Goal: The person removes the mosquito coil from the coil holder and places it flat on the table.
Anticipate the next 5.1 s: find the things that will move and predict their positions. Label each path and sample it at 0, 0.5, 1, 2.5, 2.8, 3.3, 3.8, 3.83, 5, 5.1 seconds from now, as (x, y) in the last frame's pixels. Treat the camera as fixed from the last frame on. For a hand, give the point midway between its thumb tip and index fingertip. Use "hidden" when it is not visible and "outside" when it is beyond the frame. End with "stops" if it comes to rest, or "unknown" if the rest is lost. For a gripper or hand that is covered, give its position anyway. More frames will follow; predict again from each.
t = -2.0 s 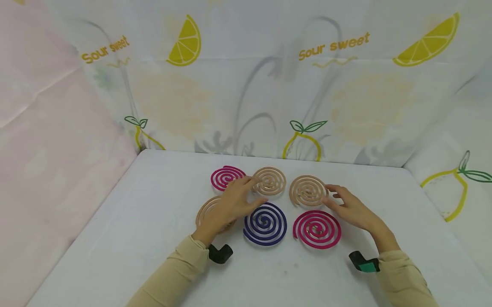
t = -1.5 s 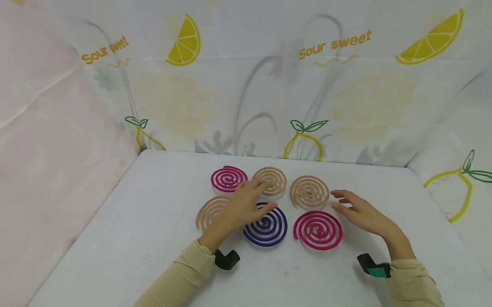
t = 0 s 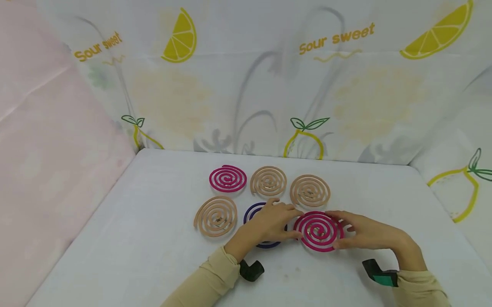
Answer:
magenta mosquito coil: (318, 231) (318, 232) (318, 230) (322, 210) (322, 205) (323, 198) (325, 190) (325, 189) (342, 184) (343, 184)
left hand: (300, 227) (299, 225) (299, 221) (298, 200) (299, 196) (298, 190) (302, 185) (302, 185) (320, 177) (320, 177)
right hand: (326, 230) (323, 232) (324, 230) (330, 201) (331, 197) (336, 186) (337, 179) (337, 179) (357, 176) (358, 176)

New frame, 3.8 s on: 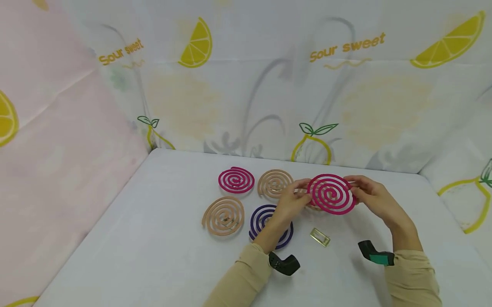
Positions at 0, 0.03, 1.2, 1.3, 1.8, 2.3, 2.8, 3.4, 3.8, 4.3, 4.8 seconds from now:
magenta mosquito coil: (331, 194) (332, 194) (349, 188) (350, 189) (352, 191) (353, 193) (355, 196) (360, 201) (363, 204) (365, 208) (368, 211)
left hand: (308, 189) (308, 189) (327, 181) (327, 181) (327, 184) (329, 187) (333, 191) (338, 196) (342, 199) (347, 207) (349, 210)
right hand: (344, 183) (344, 183) (364, 181) (365, 181) (366, 183) (367, 184) (368, 187) (372, 190) (372, 193) (374, 198) (376, 203)

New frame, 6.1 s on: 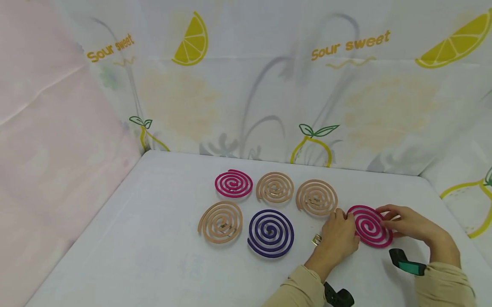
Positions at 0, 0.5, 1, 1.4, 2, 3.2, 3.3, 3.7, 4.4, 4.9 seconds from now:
left hand: (351, 228) (351, 232) (352, 235) (356, 231) (358, 228) (321, 202) (317, 200) (310, 198) (304, 196) (301, 194)
right hand: (375, 218) (372, 220) (371, 219) (371, 215) (369, 202) (345, 199) (341, 199) (338, 198) (333, 195) (331, 197)

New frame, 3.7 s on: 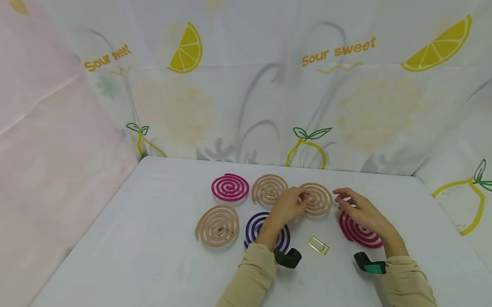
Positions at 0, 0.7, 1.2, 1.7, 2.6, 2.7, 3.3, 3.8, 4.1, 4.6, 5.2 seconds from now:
tan mosquito coil: (313, 199) (313, 199) (312, 199) (312, 198) (313, 199) (313, 198) (314, 197) (316, 197) (318, 196) (323, 196) (328, 197)
left hand: (306, 199) (299, 197) (297, 196) (294, 200) (294, 192) (294, 192) (294, 189) (294, 188) (296, 190) (307, 195) (311, 197)

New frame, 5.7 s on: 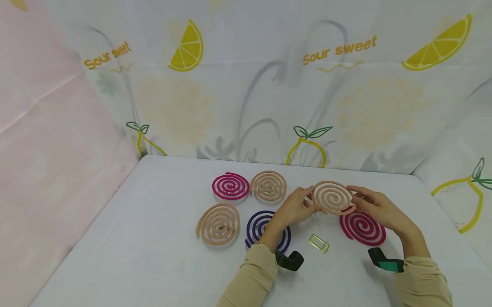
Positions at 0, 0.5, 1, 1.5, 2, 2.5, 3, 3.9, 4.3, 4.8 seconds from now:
tan mosquito coil: (333, 197) (336, 199) (338, 200) (341, 203) (345, 206) (349, 208) (352, 213) (358, 219) (359, 220) (361, 223)
left hand: (314, 196) (316, 196) (318, 198) (321, 199) (325, 202) (329, 207) (333, 211) (337, 218) (339, 220) (342, 224)
right hand: (347, 194) (348, 195) (350, 197) (353, 199) (356, 201) (359, 201) (361, 206) (366, 210) (368, 211) (368, 214)

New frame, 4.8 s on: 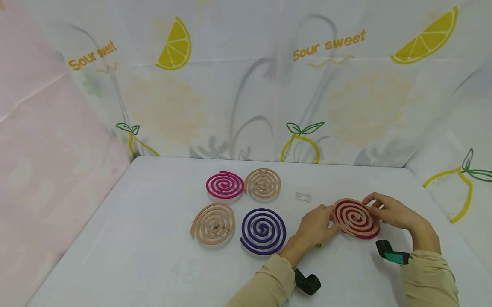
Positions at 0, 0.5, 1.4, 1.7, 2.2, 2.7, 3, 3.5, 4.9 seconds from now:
left hand: (336, 219) (337, 219) (337, 219) (336, 216) (334, 211) (314, 211) (303, 211) (288, 210) (252, 208)
right hand: (362, 208) (362, 208) (362, 207) (356, 204) (344, 200) (326, 201) (320, 201) (308, 205) (284, 217)

